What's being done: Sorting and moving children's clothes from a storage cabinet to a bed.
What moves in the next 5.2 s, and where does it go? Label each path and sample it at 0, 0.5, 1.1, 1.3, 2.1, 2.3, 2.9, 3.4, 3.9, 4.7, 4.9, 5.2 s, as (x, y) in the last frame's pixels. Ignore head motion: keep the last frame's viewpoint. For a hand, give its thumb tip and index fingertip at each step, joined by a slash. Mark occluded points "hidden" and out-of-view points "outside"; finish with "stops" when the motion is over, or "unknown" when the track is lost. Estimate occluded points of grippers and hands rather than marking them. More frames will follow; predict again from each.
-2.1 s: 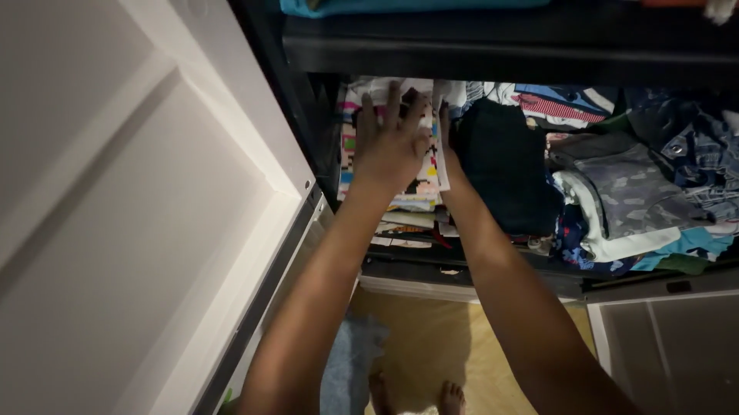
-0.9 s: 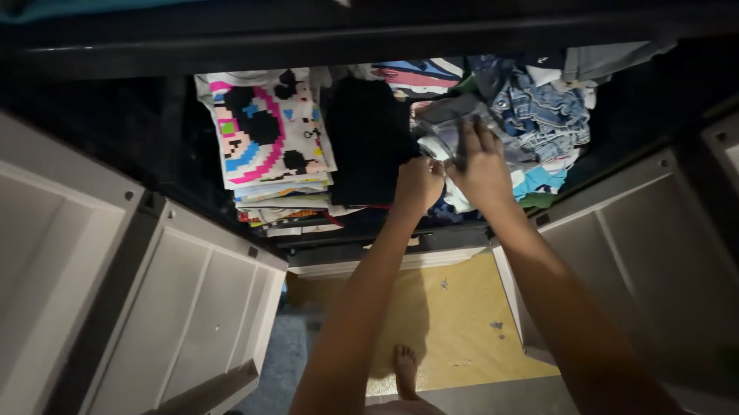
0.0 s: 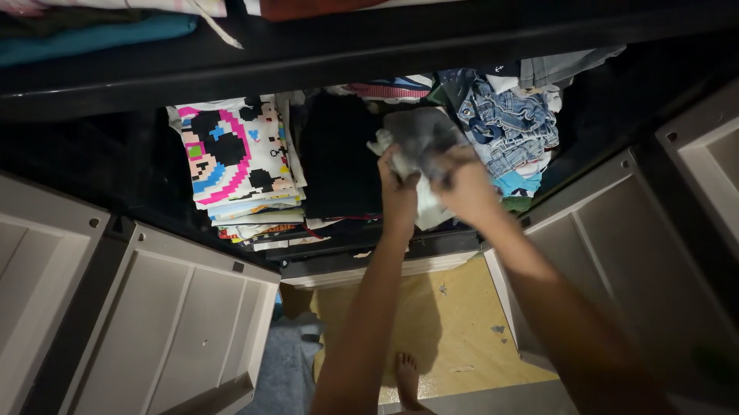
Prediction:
folded gray camouflage clothes bundle: (425, 156) (433, 162) (374, 174) (331, 170) (331, 182) (335, 184) (348, 198) (375, 170) (411, 130) (405, 131) stops
navy garment with colorful cartoon print: (448, 213) (448, 213) (448, 213) (435, 171) (450, 166) (445, 148) (401, 144) (425, 186) stops
left hand: (419, 177)/(394, 144) (422, 155)/(385, 136) (355, 186)/(358, 167) (311, 181)/(322, 164) (307, 193)/(316, 172) (309, 196)/(320, 175) (326, 208)/(335, 186) (350, 171)/(364, 162) (409, 130)/(372, 104) (360, 134)/(342, 104) (354, 134)/(336, 102) (285, 92)/(274, 74)
right hand: (436, 179)/(430, 158) (462, 153)/(468, 136) (454, 124)/(446, 122) (435, 143)/(427, 113) (441, 142)/(433, 133) (430, 105)/(430, 94) (413, 109)/(401, 93) (409, 154)/(409, 123) (433, 132)/(447, 87) (365, 132)/(378, 88) (364, 130)/(377, 86) (375, 75)/(383, 68)

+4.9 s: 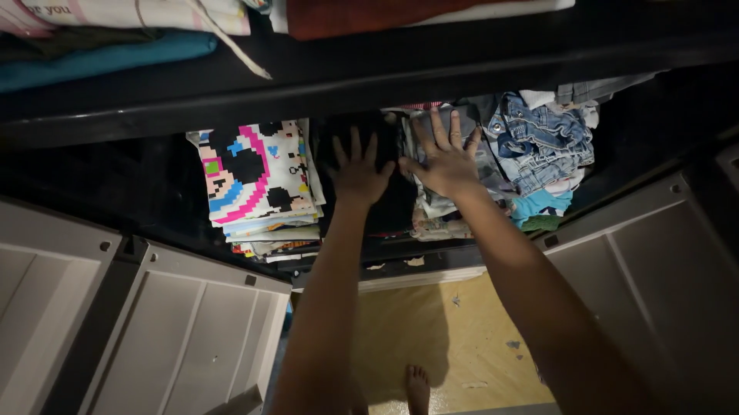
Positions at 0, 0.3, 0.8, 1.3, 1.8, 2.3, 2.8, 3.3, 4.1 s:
left hand: (392, 166)/(375, 133) (331, 125)/(321, 108) (349, 140)/(335, 128) (346, 145)/(333, 151) (334, 142)/(308, 127) (448, 121)/(427, 98) (700, 8)/(687, 24) outside (541, 214)/(532, 181)
right hand: (402, 163)/(417, 120) (416, 109)/(424, 102) (394, 74)/(402, 63) (384, 73)/(391, 58) (385, 76)/(392, 58) (557, 89)/(572, 59) outside outside (543, 174)/(551, 148)

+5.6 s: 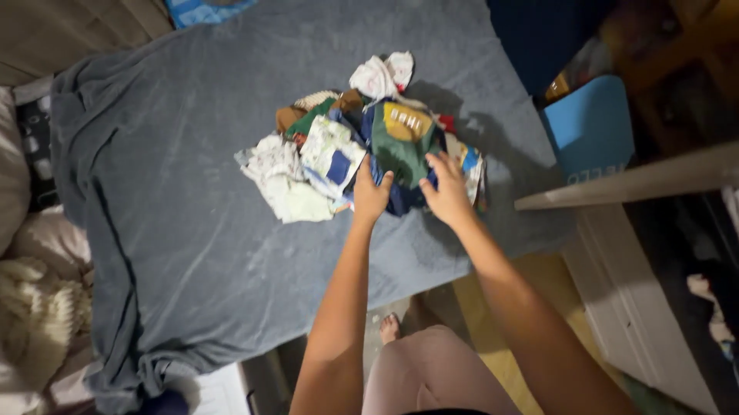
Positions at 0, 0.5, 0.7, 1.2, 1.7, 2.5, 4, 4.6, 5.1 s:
white cabinet door with dark handle: (647, 187) (647, 187) (647, 187) outside outside (660, 242) stops
blue Doraemon folding lap table: (591, 138) (591, 138) (591, 138) (591, 138) (591, 138) (623, 186) (653, 243) (494, 222) (400, 245)
green, yellow and navy clothes bundle: (404, 144) (390, 163) (410, 170) (420, 169) stops
left hand: (389, 173)/(367, 153) (375, 155)/(360, 141) (409, 141)/(402, 121) (553, 171)/(562, 150) (635, 217)/(651, 198) (680, 180)/(696, 158) (715, 240)/(726, 206) (411, 177)/(395, 163) (275, 247)/(268, 232)
right hand: (422, 181)/(428, 155) (419, 180)/(420, 165) (505, 171)/(511, 164) (586, 239)/(599, 232) (640, 273)/(662, 271) (635, 200)/(654, 200) (704, 360)/(737, 367) (627, 331)/(591, 295) (517, 258)/(521, 253)

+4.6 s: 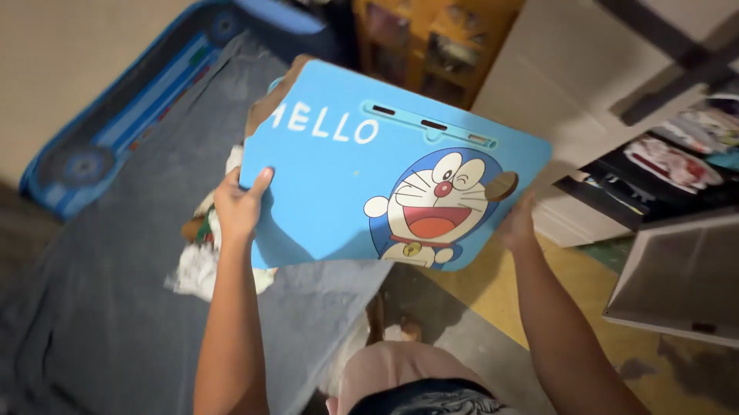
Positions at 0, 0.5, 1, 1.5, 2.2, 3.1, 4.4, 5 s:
blue Doraemon folding lap table: (387, 173) (340, 239) (342, 269) (333, 262) (336, 275) (333, 280) (300, 304) (295, 295)
left hand: (271, 170)/(258, 169) (224, 304)/(211, 296) (247, 351)/(235, 347) (259, 297)/(258, 298) (249, 296)/(251, 297) (269, 313)/(252, 300) (226, 291)/(223, 287) (214, 299)/(185, 286)
right hand: (532, 191)/(499, 183) (426, 190)/(427, 184) (407, 215)/(408, 203) (383, 205)/(388, 194) (349, 220)/(367, 218) (358, 209)/(372, 208) (351, 199)/(359, 210) (360, 195)/(366, 200)

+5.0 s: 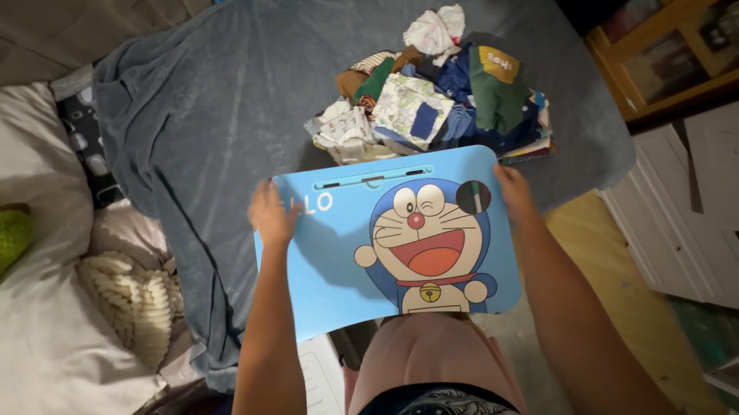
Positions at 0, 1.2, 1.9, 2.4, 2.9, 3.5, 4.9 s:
blue Doraemon folding lap table: (387, 242) (377, 211) (377, 211) (377, 211) (377, 211) (377, 211) (420, 220)
green, yellow and navy clothes bundle: (497, 92) (497, 92) (534, 97) (523, 90) (533, 92) (537, 46) (546, 38)
folded leaf-print and blue clothes bundle: (412, 112) (412, 112) (443, 96) (458, 91) (458, 74) (488, 12) (488, 35)
left hand: (303, 209)/(279, 183) (407, 117)/(376, 102) (451, 92)/(411, 125) (486, 91)/(449, 98) (472, 88)/(447, 118) (498, 32)/(459, 45) (499, 125)/(481, 126)
right hand: (499, 166)/(495, 171) (550, 142)/(540, 153) (543, 63)/(530, 74) (506, 53)/(493, 48) (525, 49)/(516, 42) outside (523, 146)/(514, 152)

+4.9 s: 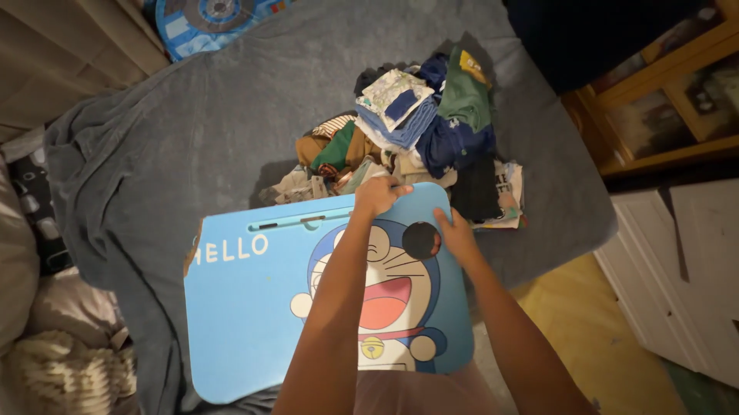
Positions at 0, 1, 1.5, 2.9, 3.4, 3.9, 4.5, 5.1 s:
blue Doraemon folding lap table: (329, 294) (337, 271) stops
folded leaf-print and blue clothes bundle: (395, 100) (385, 89) (365, 75) (418, 235) (420, 234) (413, 226) (315, 252) (323, 259)
white garment with small print: (379, 135) (369, 116) (363, 105) (397, 290) (406, 293) (406, 293) (401, 257) (428, 261)
left hand: (413, 188)/(399, 187) (342, 151)/(347, 157) (330, 142)/(345, 146) (354, 256)/(356, 247) (395, 237)/(377, 226) (410, 242)/(407, 215) (311, 278)/(316, 265) (384, 265)/(389, 264)
right hand: (436, 210)/(432, 213) (378, 129)/(362, 105) (382, 91)/(373, 71) (420, 306)/(419, 275) (425, 278)/(427, 256) (442, 242)/(448, 220) (426, 252)/(459, 228) (454, 252)/(449, 230)

